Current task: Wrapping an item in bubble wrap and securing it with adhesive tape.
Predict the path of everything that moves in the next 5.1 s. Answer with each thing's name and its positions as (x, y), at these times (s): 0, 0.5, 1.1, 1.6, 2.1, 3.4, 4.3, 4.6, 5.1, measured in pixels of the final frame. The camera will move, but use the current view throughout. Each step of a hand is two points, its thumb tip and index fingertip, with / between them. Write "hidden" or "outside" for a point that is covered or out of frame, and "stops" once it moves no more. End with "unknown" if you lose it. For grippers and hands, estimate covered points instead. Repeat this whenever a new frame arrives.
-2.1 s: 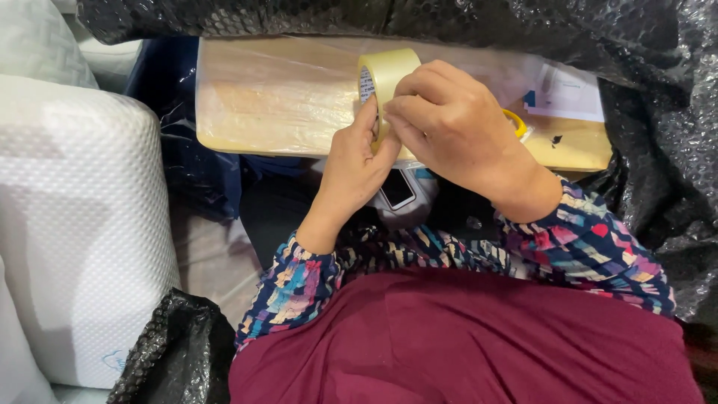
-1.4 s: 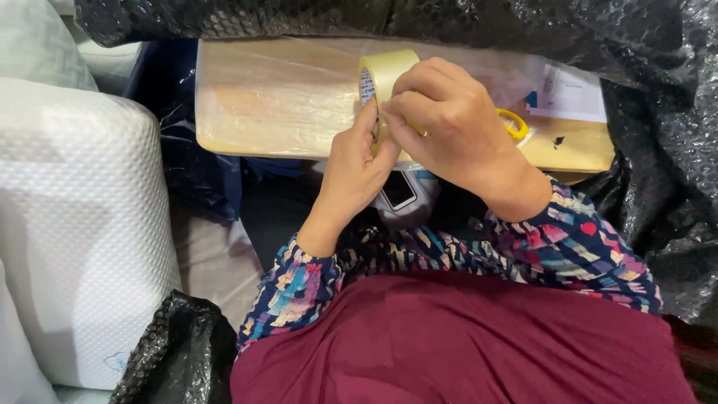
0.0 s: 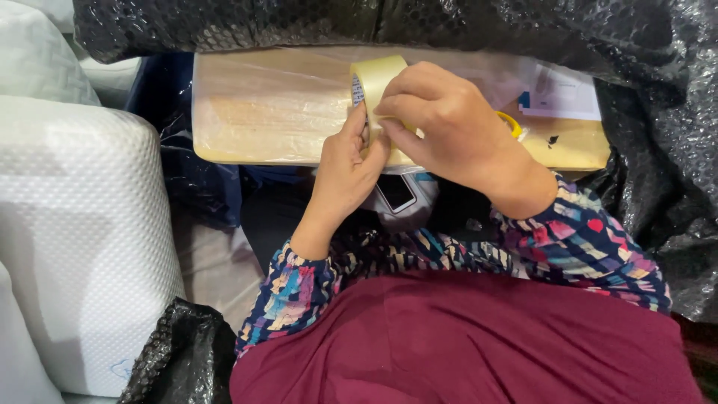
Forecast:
right hand: (392, 120)/(382, 111) (390, 111)/(384, 104) (420, 118)/(416, 117) (412, 123)/(407, 116) (410, 118)/(408, 111) (403, 119)/(396, 117) (391, 116)/(385, 109) (393, 120)/(388, 120) (387, 126)/(379, 121)

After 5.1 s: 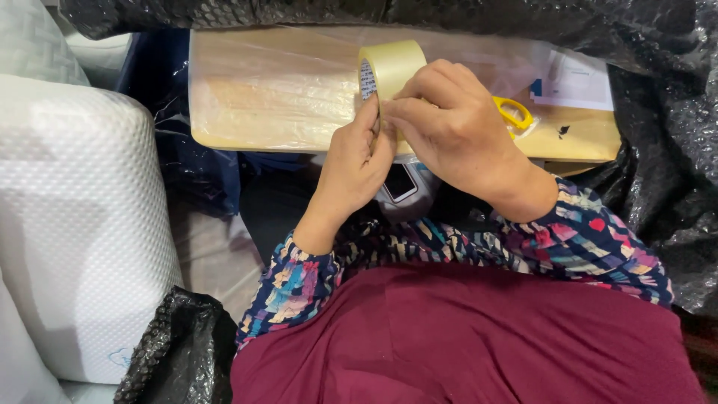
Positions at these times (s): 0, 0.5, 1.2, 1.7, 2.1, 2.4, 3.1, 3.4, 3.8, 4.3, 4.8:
left hand: (390, 130)/(395, 103) (387, 128)/(397, 105) (384, 129)/(391, 101) (383, 127)/(390, 101) (384, 124)/(387, 98) (381, 122)/(388, 95) stops
right hand: (393, 114)/(385, 109) (393, 102)/(387, 96) (390, 103)/(389, 97) (405, 110)/(394, 105) (395, 106)/(393, 95) (412, 107)/(400, 97) (421, 97)/(405, 88) (419, 102)/(412, 100) (429, 89)/(421, 80) (426, 94)/(422, 91) (422, 100)/(418, 99)

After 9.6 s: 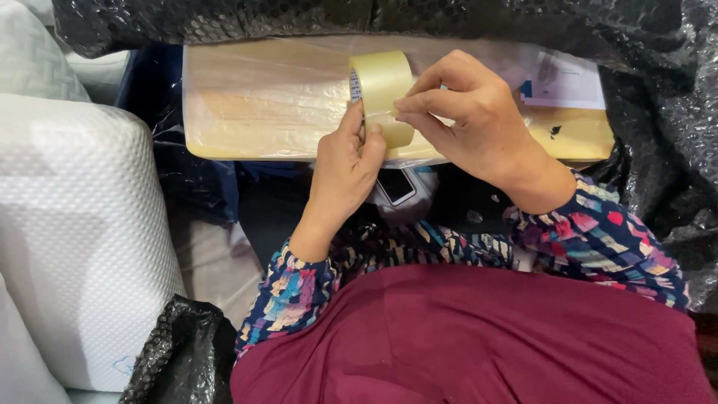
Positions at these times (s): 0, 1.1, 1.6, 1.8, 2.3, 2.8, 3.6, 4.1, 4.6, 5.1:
left hand: (375, 135)/(380, 103) (377, 136)/(381, 107) (378, 135)/(382, 109) (379, 136)/(385, 110) (379, 138)/(385, 116) (381, 143)/(387, 108) (373, 128)/(382, 117) (366, 127)/(376, 115) (366, 128)/(376, 115) (369, 129)/(349, 89)
right hand: (402, 111)/(401, 110) (396, 112)/(395, 110) (397, 106)/(403, 100) (400, 106)/(401, 101) (389, 119)/(383, 112) (395, 112)/(394, 111) (396, 104)/(391, 102) (409, 116)/(408, 112) (407, 114)/(407, 109) (409, 105)/(407, 102)

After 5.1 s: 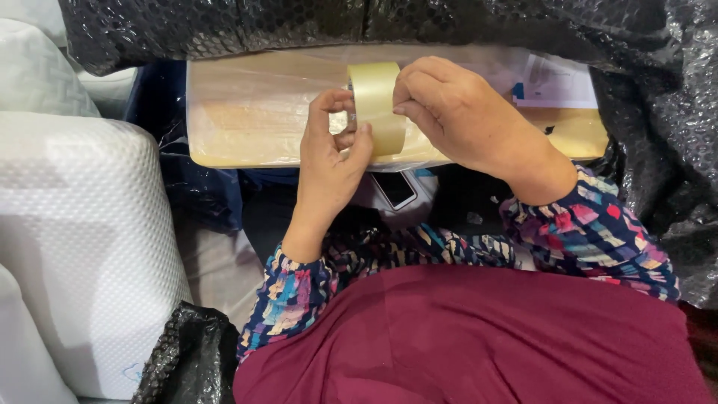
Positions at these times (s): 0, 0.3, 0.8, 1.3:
roll of clear packing tape: (376, 108) (383, 108) (402, 106) (401, 104)
left hand: (366, 133)/(346, 95) (372, 128)/(368, 104) (389, 118)/(394, 88) (390, 110)/(390, 98)
right hand: (403, 108)/(401, 105) (412, 108)/(406, 107) (421, 102)/(415, 98) (416, 119)/(414, 102)

